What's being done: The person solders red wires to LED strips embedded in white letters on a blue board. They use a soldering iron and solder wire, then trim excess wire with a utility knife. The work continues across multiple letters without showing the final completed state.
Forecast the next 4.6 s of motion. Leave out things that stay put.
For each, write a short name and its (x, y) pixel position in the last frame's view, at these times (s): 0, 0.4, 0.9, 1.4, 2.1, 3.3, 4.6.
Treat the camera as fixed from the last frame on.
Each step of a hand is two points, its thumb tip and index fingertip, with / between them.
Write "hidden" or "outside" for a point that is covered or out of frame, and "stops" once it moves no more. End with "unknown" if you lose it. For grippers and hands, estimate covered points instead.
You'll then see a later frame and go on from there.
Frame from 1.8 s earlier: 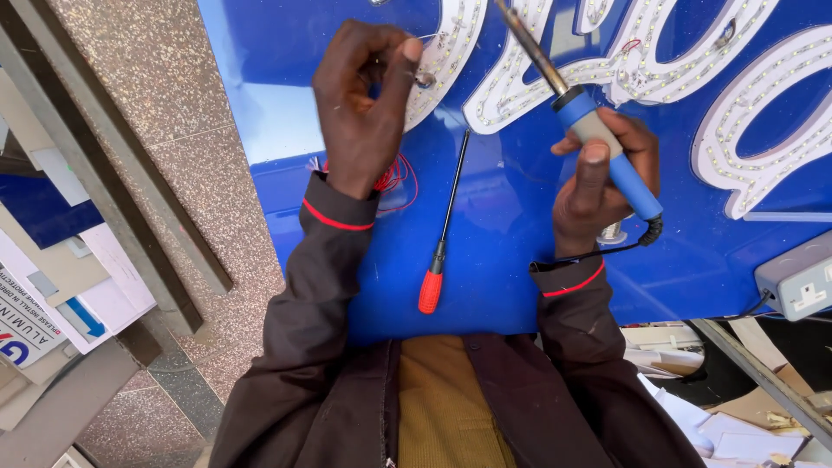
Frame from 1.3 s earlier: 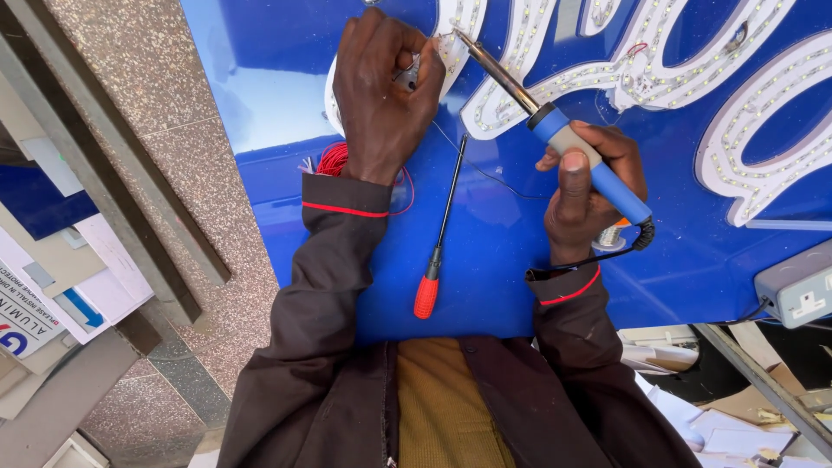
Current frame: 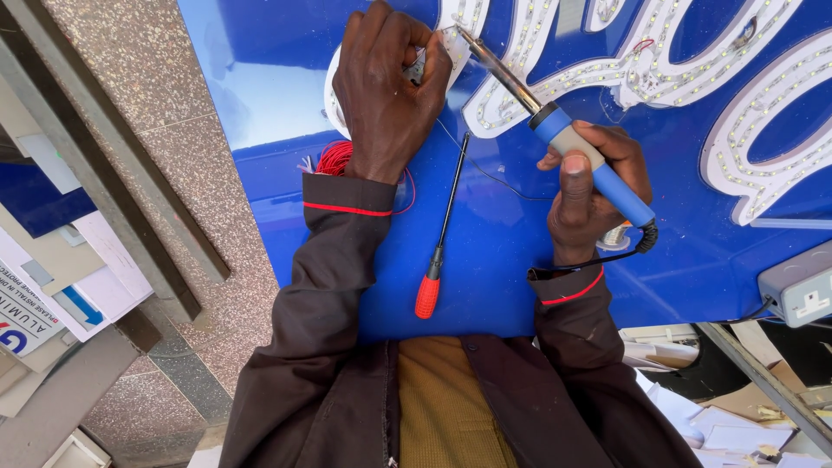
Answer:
blue and grey soldering iron: (555, 127) (558, 126) (558, 127) (559, 126) (559, 126) (573, 121) (505, 114)
thin silver solder wire: (458, 147) (458, 148) (459, 149) (460, 150) (458, 147) (461, 145) (450, 114)
left hand: (438, 37)/(428, 48) (440, 39)/(429, 50) (442, 37)/(428, 47) (443, 37)/(431, 48) (442, 38)/(430, 49) (442, 38)/(433, 48) (396, 27)/(396, 22)
right hand: (574, 155)/(577, 132) (582, 154)/(585, 131) (581, 155)/(582, 134) (583, 153)/(585, 131) (583, 157)/(585, 132) (595, 158)/(598, 129) (506, 163)/(517, 135)

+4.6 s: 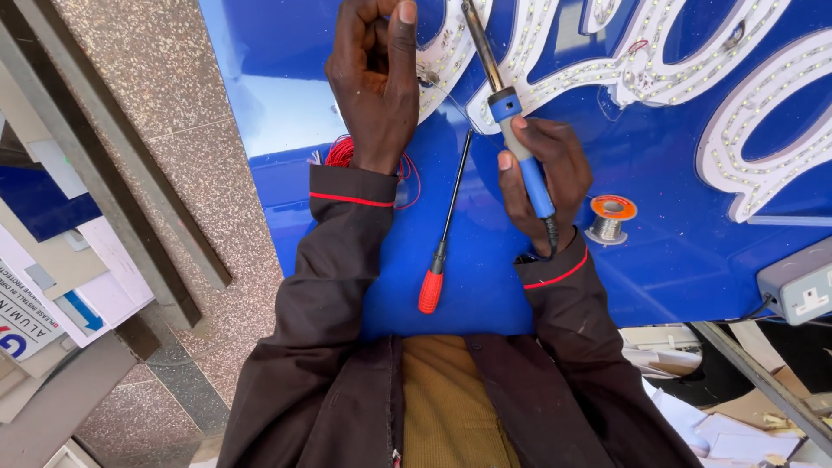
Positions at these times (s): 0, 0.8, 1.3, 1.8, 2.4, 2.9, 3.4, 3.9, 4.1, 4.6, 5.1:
blue and grey soldering iron: (507, 110) (683, 97) (650, 68) (588, 91) (576, 91) (575, 90) (582, 88) (633, 74) (621, 107) (523, 200) (497, 222)
thin silver solder wire: (455, 107) (445, 97) (410, 109) (446, 177) (448, 183) (448, 184) (452, 186) (468, 183) (473, 203) (432, 224) (436, 201)
left hand: (406, 24)/(406, 20) (388, 26)/(383, 20) (401, 17)/(389, 38) (436, 33)/(429, 42) (439, 36)/(433, 40) (441, 38)/(434, 40) (441, 35)/(434, 48) (439, 80)/(430, 89) (425, 194)/(419, 200) (355, 266)/(356, 293) (383, 218)/(375, 212)
right hand: (508, 158)/(519, 130) (715, 156)/(710, 111) (718, 91)/(681, 70) (643, 105)/(619, 101) (627, 99)/(609, 98) (627, 97)/(608, 96) (633, 102)/(616, 95) (654, 147)/(665, 90) (612, 181)/(635, 129) (496, 244)/(477, 243) (475, 255)/(456, 260)

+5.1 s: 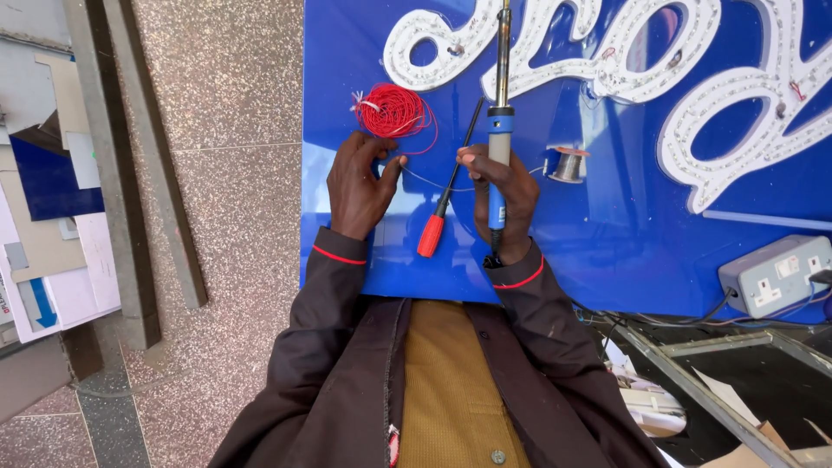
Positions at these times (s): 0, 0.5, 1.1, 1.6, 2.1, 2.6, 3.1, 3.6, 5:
blue and grey soldering iron: (501, 124) (476, 93) (513, 46) (492, 48) (555, 27) (600, 19) (579, 58) (565, 58) (572, 56)
thin silver solder wire: (439, 186) (419, 157) (423, 159) (430, 163) (481, 177) stops
short red wire piece: hidden hidden hidden (449, 117) (471, 62) (475, 19) (482, 13) (480, 14) hidden
left hand: (400, 154)/(394, 147) (368, 83)/(366, 86) (433, 108)/(413, 69) (444, 125)/(434, 105) (472, 62)/(470, 66) (470, 19)/(465, 25) (478, 14)/(476, 13) (477, 14)/(476, 13) (471, 21)/(471, 18)
right hand: (478, 162)/(464, 154) (443, 141)/(430, 141) (469, 110)/(464, 111) (466, 118)/(470, 119) (525, 93)/(523, 61) (618, 39)/(620, 31) (610, 67)/(605, 65) (591, 65)/(589, 64) (598, 66)/(598, 65)

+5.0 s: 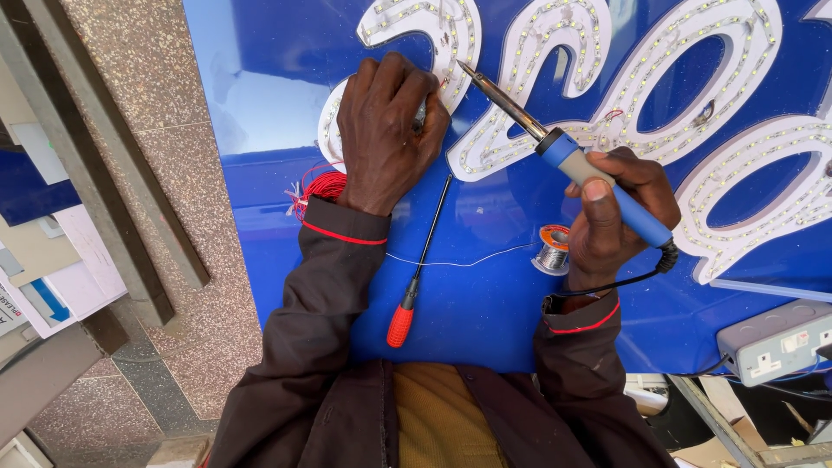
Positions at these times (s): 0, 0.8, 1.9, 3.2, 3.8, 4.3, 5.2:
blue and grey soldering iron: (563, 152) (564, 144) (561, 147) (557, 147) (606, 147) (578, 129) (484, 45)
left hand: (432, 92)/(431, 93) (433, 93)/(431, 94) (436, 92)/(430, 91) (431, 94)/(433, 94) (427, 130)/(431, 124) (429, 128)/(435, 122) (425, 117)/(433, 113)
right hand: (594, 183)/(597, 161) (599, 179)/(603, 158) (595, 181)/(597, 159) (593, 175)/(590, 157) (591, 208)/(600, 170) (517, 181)/(499, 179) (448, 111)/(441, 119)

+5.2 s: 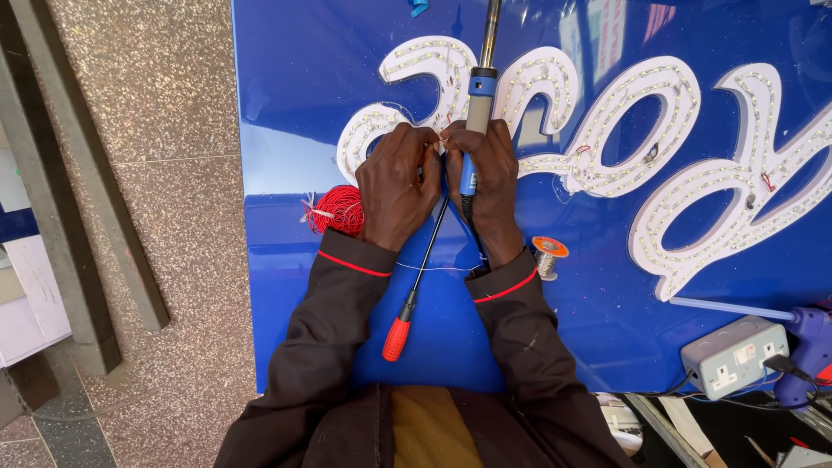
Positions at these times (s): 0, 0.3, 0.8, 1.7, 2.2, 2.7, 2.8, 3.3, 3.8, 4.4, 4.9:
blue and grey soldering iron: (482, 88) (474, 84) (470, 84) (478, 86) (524, 145) (534, 192) (535, 200) (528, 200) stops
short red wire piece: hidden hidden hidden (438, 146) (449, 125) stops
right hand: (450, 140)/(445, 145) (449, 139)/(441, 142) (445, 139)/(440, 144) (457, 139)/(445, 140) (498, 217)/(512, 164) (580, 223)/(564, 206) (583, 222)/(566, 212) (576, 219)/(557, 214) stops

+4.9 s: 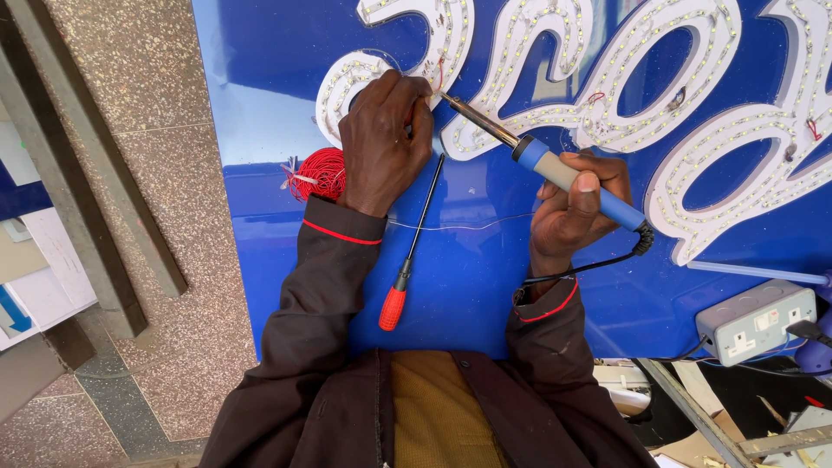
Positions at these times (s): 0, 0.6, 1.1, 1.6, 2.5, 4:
blue and grey soldering iron: (534, 155) (551, 148) (558, 127) (543, 197) (518, 354) outside
short red wire piece: (441, 73) (440, 73) (440, 72) (438, 80) (436, 100) hidden
left hand: (419, 98)/(427, 96) (420, 98)/(430, 92) (418, 98)/(429, 95) (416, 101)/(428, 93) (429, 101)/(432, 91) outside/(799, 164)
right hand: (589, 177)/(569, 169) (607, 174)/(581, 161) (586, 176)/(580, 140) (537, 245)/(540, 209) (476, 370)/(486, 348) outside

